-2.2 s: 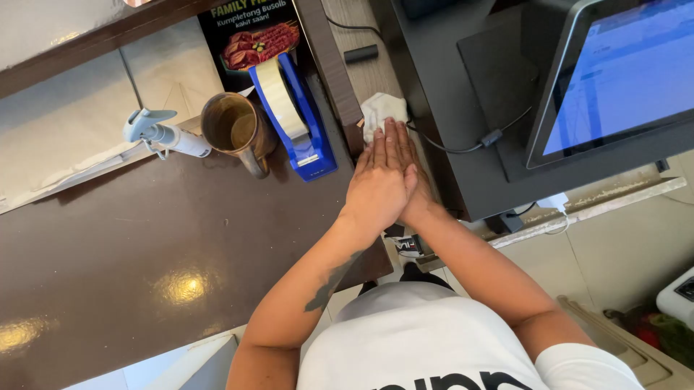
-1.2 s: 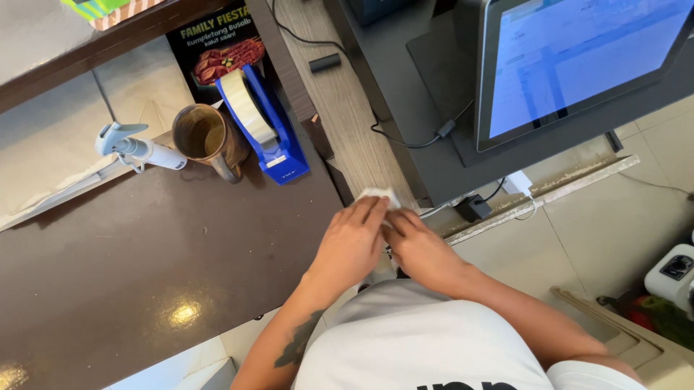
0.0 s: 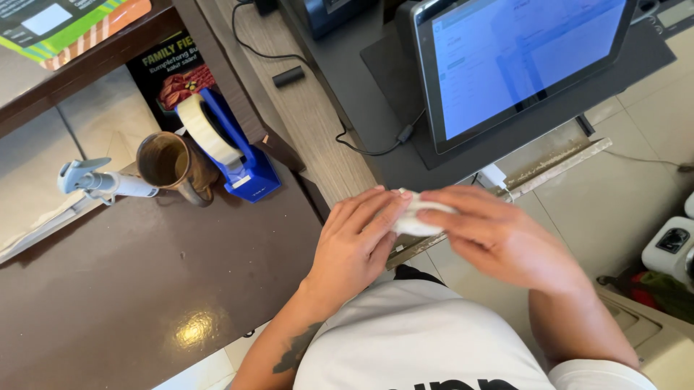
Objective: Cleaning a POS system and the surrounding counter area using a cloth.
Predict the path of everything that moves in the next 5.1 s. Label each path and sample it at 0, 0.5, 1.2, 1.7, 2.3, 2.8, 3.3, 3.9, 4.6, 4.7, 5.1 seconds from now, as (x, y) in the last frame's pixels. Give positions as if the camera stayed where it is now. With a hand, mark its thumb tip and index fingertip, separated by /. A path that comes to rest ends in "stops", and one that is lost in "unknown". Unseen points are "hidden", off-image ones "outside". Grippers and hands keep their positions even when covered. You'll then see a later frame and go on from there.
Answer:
white cleaning cloth: (418, 214) (455, 198) (554, 143) (547, 149) (626, 104) (511, 151) (398, 168) (365, 98) (335, 65) (329, 52) (329, 33)
left hand: (393, 231)/(406, 197) (435, 213)/(457, 181) (507, 196)/(532, 158) (519, 193)/(543, 152) (532, 187)/(564, 145) (504, 198)/(530, 158) (391, 192)/(400, 152) (362, 122)/(366, 89) (329, 108)/(327, 69) (325, 105)/(320, 63) (330, 105)/(322, 56)
right hand: (454, 238)/(422, 217) (488, 226)/(461, 204) (592, 171)/(576, 144) (579, 187)/(557, 159) (658, 126)/(652, 95) (552, 200)/(526, 172) (429, 190)/(397, 180) (382, 124)/(367, 113) (356, 120)/(344, 97) (353, 106)/(342, 82) (349, 98)/(338, 68)

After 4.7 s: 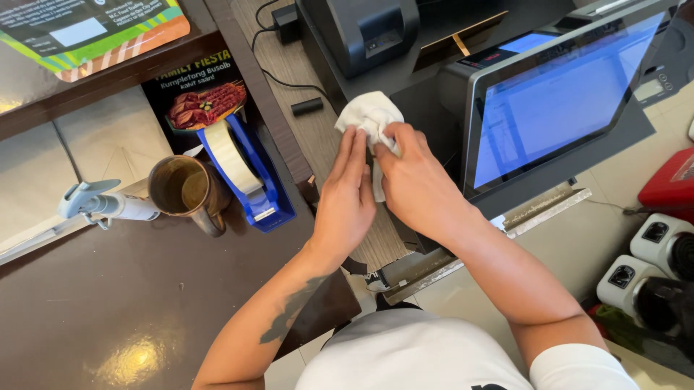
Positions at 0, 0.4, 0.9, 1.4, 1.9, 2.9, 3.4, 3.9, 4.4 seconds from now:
white cleaning cloth: (371, 119) (368, 97) (383, 102) (384, 116) (388, 98) (371, 114) (370, 110) (374, 103) (382, 153)
left hand: (363, 171)/(363, 131) (365, 169)/(364, 123) (374, 182)/(375, 138) (372, 167)/(363, 133) (369, 130)/(376, 99) (347, 140)/(344, 115) (335, 153)/(334, 125) (339, 149)/(338, 125) (367, 173)/(357, 140)
right hand: (388, 171)/(377, 145) (383, 161)/(372, 130) (390, 167)/(378, 141) (390, 177)/(376, 155) (385, 160)/(379, 124) (380, 172)/(359, 156) (388, 166)/(372, 130) (365, 160)/(350, 128) (397, 216)/(378, 204)

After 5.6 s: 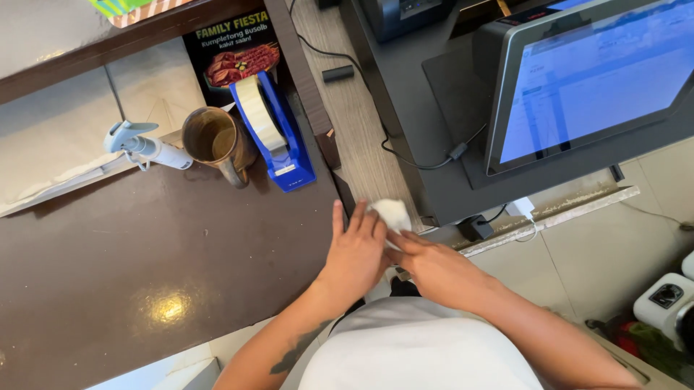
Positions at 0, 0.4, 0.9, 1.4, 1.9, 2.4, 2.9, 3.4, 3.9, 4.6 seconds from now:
white cleaning cloth: (390, 217) (389, 215) (431, 251) (390, 259) (327, 270) (291, 232) (301, 274) (314, 300) (299, 280) (272, 298)
left hand: (387, 258)/(381, 222) (380, 254)/(384, 212) (418, 268)/(428, 236) (372, 259)/(382, 241) (310, 296)/(324, 276) (296, 253)/(292, 237) (299, 295)/(301, 280) (309, 322)/(307, 308) (254, 276)/(258, 259) (277, 296)/(253, 257)
right hand: (415, 268)/(391, 256) (414, 258)/(388, 246) (458, 281)/(433, 270) (420, 276)/(395, 266) (372, 291)/(338, 284) (320, 239)/(305, 239) (325, 286)/(318, 286) (341, 306)/(331, 305) (315, 311)/(292, 240) (267, 297)/(259, 277)

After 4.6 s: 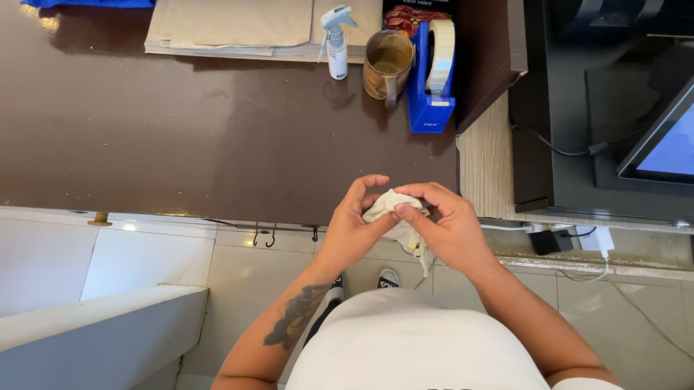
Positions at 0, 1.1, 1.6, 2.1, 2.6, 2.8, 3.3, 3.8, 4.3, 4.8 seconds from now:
white cleaning cloth: (397, 217) (407, 167) (397, 199) (396, 185) (405, 155) (406, 152) (403, 169) (391, 197) (388, 170) (382, 143)
left hand: (403, 216)/(390, 179) (371, 175)/(372, 154) (361, 206)/(362, 187) (389, 210)/(390, 183) (401, 179)/(404, 153) (402, 174)/(405, 148) (399, 193)/(401, 167) (384, 222)/(385, 196) (380, 193)/(381, 169) (377, 165)/(375, 140)
right hand: (398, 212)/(397, 193) (448, 176)/(460, 166) (458, 199)/(434, 178) (398, 209)/(394, 182) (411, 178)/(408, 153) (411, 173)/(409, 148) (407, 193)/(404, 168) (394, 223)/(387, 196) (390, 194)/(384, 168) (385, 164)/(380, 140)

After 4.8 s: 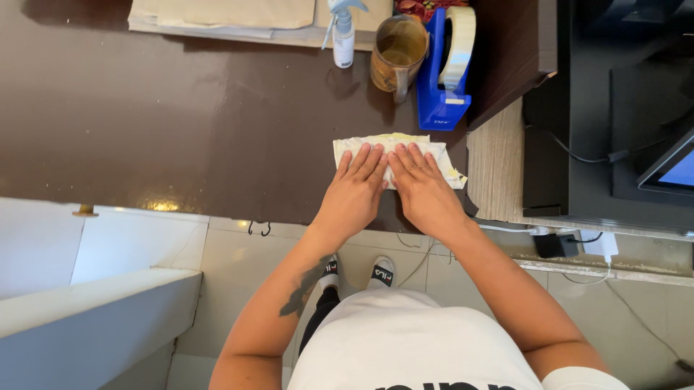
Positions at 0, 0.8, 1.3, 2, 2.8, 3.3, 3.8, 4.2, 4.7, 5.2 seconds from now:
white cleaning cloth: (393, 158) (399, 212) (394, 226) (391, 235) (359, 237) (397, 239) (288, 228) (237, 223) (253, 221) (256, 230)
left hand: (386, 183)/(386, 155) (397, 237)/(394, 212) (370, 251)/(389, 236) (369, 254)/(387, 240) (346, 254)/(356, 239) (386, 257)/(401, 242) (304, 248)/(297, 228) (264, 240)/(248, 223) (268, 240)/(262, 225) (268, 241)/(264, 228)
right hand: (395, 181)/(390, 154) (406, 233)/(395, 210) (391, 246)/(387, 234) (401, 254)/(391, 241) (372, 255)/(359, 245) (411, 258)/(401, 245) (299, 249)/(282, 235) (245, 241)/(224, 228) (265, 238)/(247, 226) (265, 245)/(248, 234)

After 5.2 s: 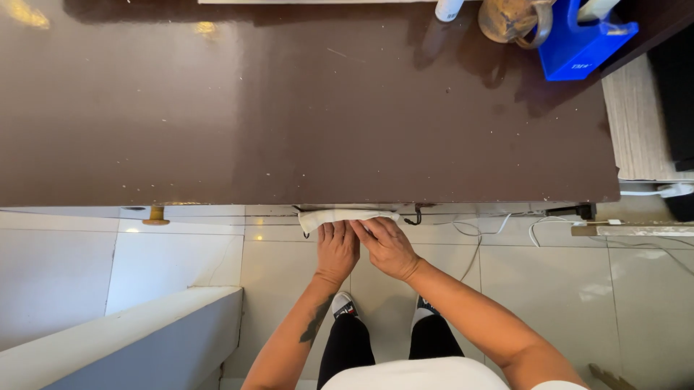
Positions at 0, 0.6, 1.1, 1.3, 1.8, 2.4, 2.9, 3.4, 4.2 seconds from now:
white cleaning cloth: (347, 218) (442, 209) (462, 210) (456, 212) (492, 212) (329, 206) (328, 219) (354, 207) (308, 209)
left hand: (352, 232)/(350, 216) (441, 233)/(444, 215) (462, 231)/(467, 212) (461, 231)/(459, 210) (491, 234)/(497, 214) (343, 229)/(333, 207) (339, 246)/(333, 222) (360, 237)/(361, 212) (320, 234)/(312, 215)
right hand: (368, 233)/(349, 221) (465, 225)/(449, 213) (498, 230)/(485, 214) (496, 230)/(479, 216) (526, 231)/(513, 214) (349, 231)/(326, 216) (349, 239)/(326, 226) (381, 228)/(357, 216) (329, 232)/(303, 220)

